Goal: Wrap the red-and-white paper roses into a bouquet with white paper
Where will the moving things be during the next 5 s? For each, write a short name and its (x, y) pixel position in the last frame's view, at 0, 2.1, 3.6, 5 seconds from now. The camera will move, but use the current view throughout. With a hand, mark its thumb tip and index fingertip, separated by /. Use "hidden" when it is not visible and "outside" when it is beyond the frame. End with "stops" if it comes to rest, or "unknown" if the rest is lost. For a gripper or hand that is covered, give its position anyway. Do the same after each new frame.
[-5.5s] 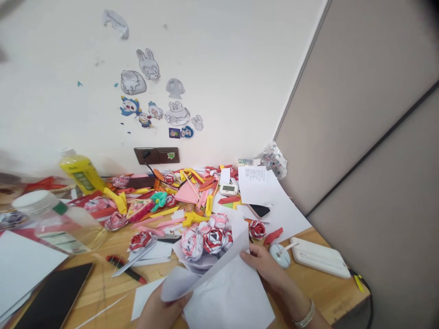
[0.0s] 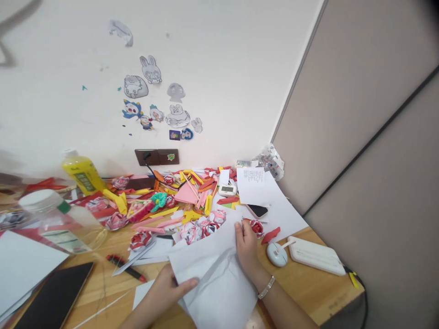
left hand: (194, 274)/(196, 264) (199, 270)/(195, 281) (188, 261)/(183, 278) (188, 264)/(186, 275)
right hand: (238, 223)/(239, 235) (213, 274)/(218, 262) (210, 280)/(223, 263) (231, 237)/(231, 236)

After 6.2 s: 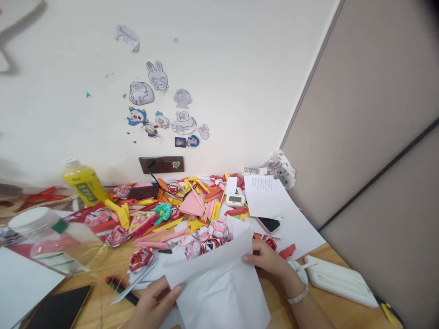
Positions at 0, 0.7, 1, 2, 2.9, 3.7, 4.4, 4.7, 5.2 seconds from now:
creased white wrapping sheet: (219, 288) (214, 287) (221, 284) (220, 291) (218, 294) (224, 290) (215, 293) (213, 295) (213, 301)
left hand: (182, 286)/(187, 286) (178, 274)/(172, 293) (186, 278)/(183, 294) (193, 282)/(185, 299) (194, 281)/(181, 301) (192, 293)/(188, 312) (191, 288)/(197, 280) (196, 295)/(195, 273) (193, 292)/(191, 270)
right hand: (244, 258)/(237, 258) (241, 243)/(237, 248) (241, 236)/(242, 246) (239, 238)/(238, 241) (241, 238)/(240, 244) (254, 235)/(252, 239) (242, 241)/(239, 241) (240, 246)/(240, 248) (233, 268)/(232, 253)

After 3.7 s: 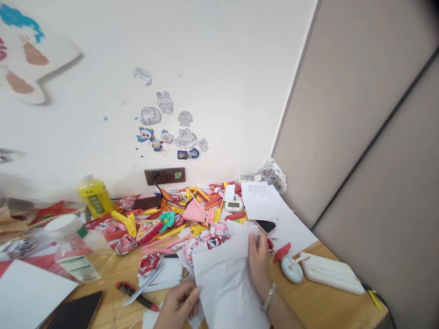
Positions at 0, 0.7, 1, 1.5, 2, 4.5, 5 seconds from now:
creased white wrapping sheet: (228, 283) (220, 287) (218, 289) (219, 293) (216, 285) (208, 276) (216, 283)
left hand: (200, 286)/(196, 307) (199, 283)/(203, 279) (203, 290)/(200, 274) (201, 286)/(197, 269) (199, 287)/(194, 272) unknown
right hand: (252, 233)/(250, 237) (241, 238)/(240, 240) (240, 243)/(240, 246) (235, 261)/(234, 250) (232, 272)/(232, 257) (232, 277)/(225, 256) (236, 277)/(227, 253)

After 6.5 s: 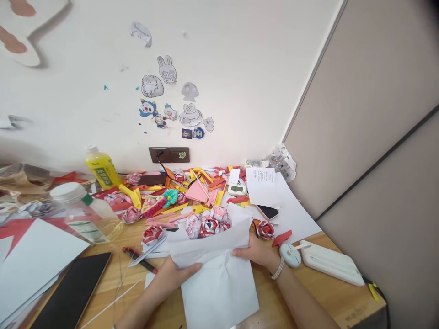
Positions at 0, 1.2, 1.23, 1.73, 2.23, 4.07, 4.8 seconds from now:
red-and-white paper rose bouquet: (208, 225) (208, 218) (208, 218) (206, 221) (208, 220) (218, 250) (221, 248)
creased white wrapping sheet: (216, 277) (216, 270) (216, 270) (216, 264) (217, 268) (218, 303) (223, 303)
left hand: (200, 261)/(199, 251) (186, 253)/(179, 267) (186, 252)/(179, 267) (186, 247)/(184, 245) (186, 248)/(187, 243) (193, 265)/(190, 246) (185, 274)/(193, 233)
right hand: (231, 254)/(228, 234) (239, 236)/(233, 236) (239, 237)/(233, 236) (236, 235)/(232, 222) (240, 234)/(237, 216) (242, 238)/(239, 228) (242, 233)/(235, 233)

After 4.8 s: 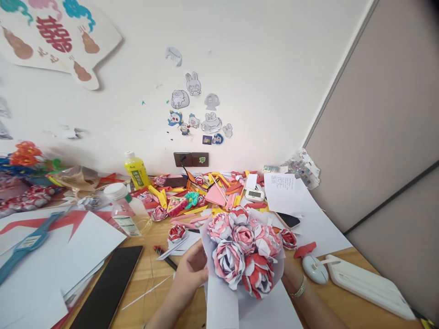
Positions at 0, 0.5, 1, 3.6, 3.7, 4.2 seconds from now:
red-and-white paper rose bouquet: (244, 251) (239, 239) (229, 222) (322, 209) stops
creased white wrapping sheet: (247, 306) (250, 297) (242, 271) (295, 217) stops
plain white paper sheet: (202, 283) (202, 283) (202, 283) (237, 246) (234, 250) (232, 263)
left hand: (212, 272)/(216, 235) (210, 263)/(213, 231) unknown

